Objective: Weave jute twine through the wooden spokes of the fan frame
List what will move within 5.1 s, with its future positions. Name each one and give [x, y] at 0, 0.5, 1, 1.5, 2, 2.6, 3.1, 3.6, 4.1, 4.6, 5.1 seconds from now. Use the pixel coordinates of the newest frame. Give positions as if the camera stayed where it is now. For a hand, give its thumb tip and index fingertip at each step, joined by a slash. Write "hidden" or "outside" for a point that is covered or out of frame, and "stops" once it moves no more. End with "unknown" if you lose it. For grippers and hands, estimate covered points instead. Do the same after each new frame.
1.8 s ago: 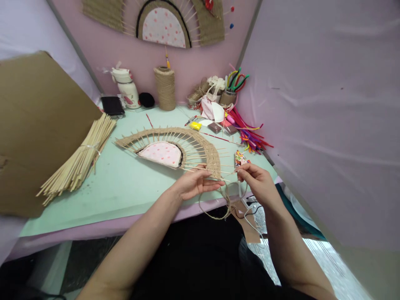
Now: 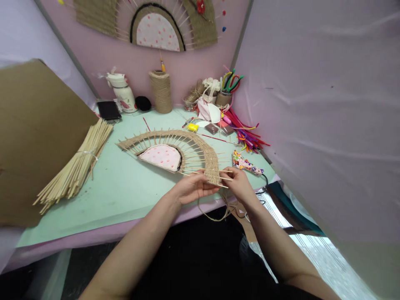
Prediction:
woven fan frame with wooden spokes: [173, 150] [169, 155] [169, 159] [166, 162] [166, 166] [167, 168] [165, 172] [164, 176] [163, 178] [164, 178] [169, 169]
jute twine strand: [220, 206] [225, 203] [223, 205] [219, 211] [218, 178] [216, 173] [215, 171] [214, 169] [209, 161] [204, 155] [216, 166]
left hand: [211, 180]/[217, 173] [203, 194]/[209, 186] [200, 198]/[207, 186] [195, 187]/[204, 183] [194, 195]/[200, 183] [191, 201]/[199, 186] [185, 213]/[197, 196] [183, 224]/[194, 205] [180, 229]/[194, 206] [139, 214]/[163, 195] [148, 177]/[156, 168]
right hand: [219, 173]/[222, 179] [225, 168]/[227, 171] [220, 177]/[221, 180] [210, 177]/[212, 182] [213, 178]/[219, 185] [215, 172]/[217, 178] [215, 170]/[214, 172] [214, 163]/[212, 166] [202, 165]/[202, 162] [198, 162]/[199, 161] [209, 148]/[210, 144]

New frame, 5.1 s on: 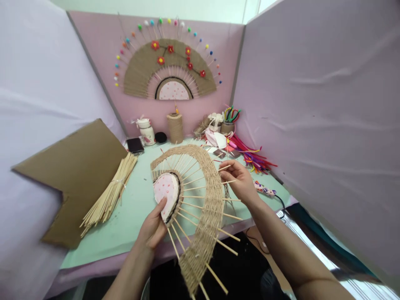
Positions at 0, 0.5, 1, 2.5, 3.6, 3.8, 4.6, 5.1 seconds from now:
woven fan frame with wooden spokes: [186, 193] [185, 169] [181, 174] [190, 183] [191, 187] stops
jute twine strand: [226, 187] [231, 173] [236, 191] [239, 192] [240, 192] [241, 193] [241, 192] [240, 190]
left hand: [169, 200]/[174, 191] [168, 169]/[174, 162] [162, 171]/[168, 166] [170, 177]/[178, 175] [173, 178]/[179, 174] stops
right hand: [219, 172]/[219, 168] [225, 155]/[229, 156] [223, 163]/[229, 165] [244, 159]/[246, 159] [243, 161]/[245, 163] [243, 163]/[244, 165] [239, 165]/[240, 167] [237, 166]/[238, 169]

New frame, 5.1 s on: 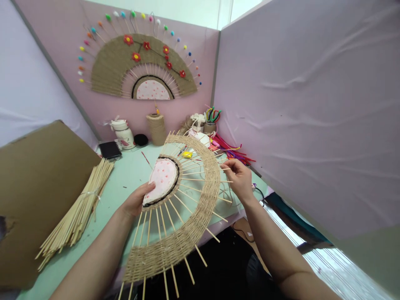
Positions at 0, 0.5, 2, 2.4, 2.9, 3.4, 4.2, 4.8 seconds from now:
woven fan frame with wooden spokes: [179, 193] [178, 194] [179, 199] [178, 200] [178, 200] [175, 197] [137, 160] [154, 159]
jute twine strand: [226, 187] [227, 189] [231, 188] [235, 191] [232, 191] [225, 188] [198, 199] [197, 199]
left hand: [159, 185]/[166, 179] [159, 187]/[165, 181] [157, 190]/[164, 186] [158, 192]/[166, 186] [158, 191]/[165, 186] [156, 186]/[162, 183] [142, 177]/[150, 169] [154, 182]/[160, 182]
right hand: [222, 165]/[223, 168] [223, 167]/[224, 170] [233, 167]/[233, 169] [235, 167]/[235, 170] [232, 167]/[231, 169] [219, 161]/[219, 164] [170, 121]/[174, 122] [179, 135]/[181, 135]

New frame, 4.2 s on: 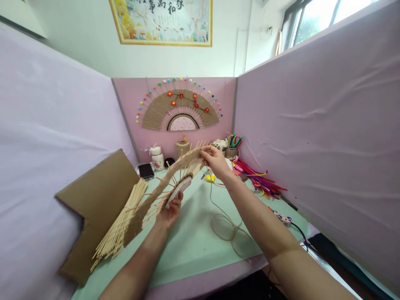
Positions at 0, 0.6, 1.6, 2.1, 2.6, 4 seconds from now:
woven fan frame with wooden spokes: [171, 181] [183, 181] [182, 184] [184, 183] [186, 184] [190, 180]
jute twine strand: [225, 223] [222, 225] [220, 229] [220, 228] [221, 231] [222, 227]
left hand: [173, 196]/[179, 189] [181, 202]/[186, 203] [163, 182]/[149, 170] [167, 176]/[155, 157] [172, 167]/[172, 151] [196, 161]/[202, 147]
right hand: [200, 150]/[202, 150] [206, 160]/[207, 160] [206, 167]/[209, 167] [206, 167]/[209, 168] [206, 167]/[209, 167] [209, 163]/[208, 163]

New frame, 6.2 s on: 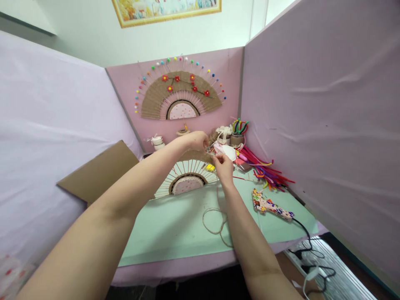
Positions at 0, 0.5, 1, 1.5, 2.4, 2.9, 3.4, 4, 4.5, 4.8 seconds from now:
jute twine strand: [216, 218] [220, 217] [223, 215] [223, 215] [223, 216] [225, 215] [228, 215] [229, 217] [230, 213] [233, 213]
left hand: [203, 154]/[207, 148] [207, 153]/[209, 154] [206, 154]/[209, 154] [206, 153]/[209, 155] [214, 154]/[216, 150] [212, 155]/[213, 153] [213, 157]/[213, 156] [204, 145]/[203, 146] [197, 142]/[198, 144] [198, 144]/[199, 147]
right hand: [213, 156]/[214, 158] [221, 155]/[219, 155] [225, 149]/[223, 151] [224, 147]/[222, 148] [220, 159]/[219, 160] [229, 158]/[229, 158] [233, 156]/[231, 156] [225, 157]/[222, 158] [230, 153]/[233, 153] [231, 153]/[232, 154]

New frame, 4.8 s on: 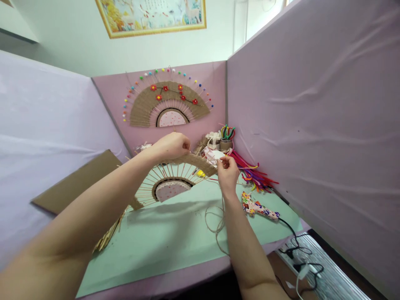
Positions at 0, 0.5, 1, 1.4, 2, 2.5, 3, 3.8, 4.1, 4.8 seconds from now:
woven fan frame with wooden spokes: [169, 174] [169, 177] [166, 172] [166, 170] [167, 168] [166, 169] [176, 151] [164, 163] [160, 162] [159, 160]
jute twine strand: [217, 218] [219, 217] [218, 218] [216, 218] [207, 215] [207, 215] [207, 215] [207, 215] [207, 215] [215, 215]
left hand: [186, 152]/[187, 155] [185, 156]/[187, 158] [182, 149]/[181, 150] [180, 145]/[179, 146] [178, 143]/[178, 144] [182, 141]/[184, 138] [188, 185]/[180, 184] [186, 180]/[188, 178] [182, 178]/[184, 175] [179, 178]/[182, 169]
right hand: [219, 159]/[220, 159] [219, 159]/[220, 162] [217, 159]/[216, 157] [212, 161]/[217, 161] [197, 171]/[197, 164] [185, 179]/[184, 175] [196, 169]/[200, 167] [187, 179]/[191, 175] [184, 181]/[188, 175] [210, 175]/[212, 176]

